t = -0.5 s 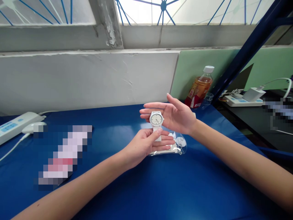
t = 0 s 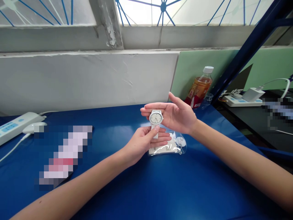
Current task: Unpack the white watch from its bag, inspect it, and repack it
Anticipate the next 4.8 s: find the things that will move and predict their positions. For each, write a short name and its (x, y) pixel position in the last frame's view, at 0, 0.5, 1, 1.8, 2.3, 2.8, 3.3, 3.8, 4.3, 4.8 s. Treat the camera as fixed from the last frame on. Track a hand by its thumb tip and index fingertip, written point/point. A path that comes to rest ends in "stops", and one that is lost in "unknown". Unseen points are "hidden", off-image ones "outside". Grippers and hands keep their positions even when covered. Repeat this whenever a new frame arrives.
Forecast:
white wristwatch: (156, 119) (148, 113) (167, 135) (172, 129) (176, 131) (172, 135) (172, 135) (171, 136) hidden hidden
clear plastic bag with white insert: (167, 145) (167, 145) (167, 145) (166, 141) (162, 137) (164, 139) stops
left hand: (160, 126)/(166, 131) (149, 121)/(149, 127) (158, 137)/(164, 130) (162, 152)/(160, 133) (157, 144)/(158, 131) (161, 149)/(159, 130) stops
right hand: (168, 92)/(149, 108) (174, 113)/(166, 106) (175, 139)/(167, 130) (183, 133)/(175, 128) (187, 136)/(179, 130) (177, 139)/(169, 136) (180, 139)/(174, 137) (182, 138)/(175, 137) (174, 151)/(166, 137) (175, 152)/(167, 138)

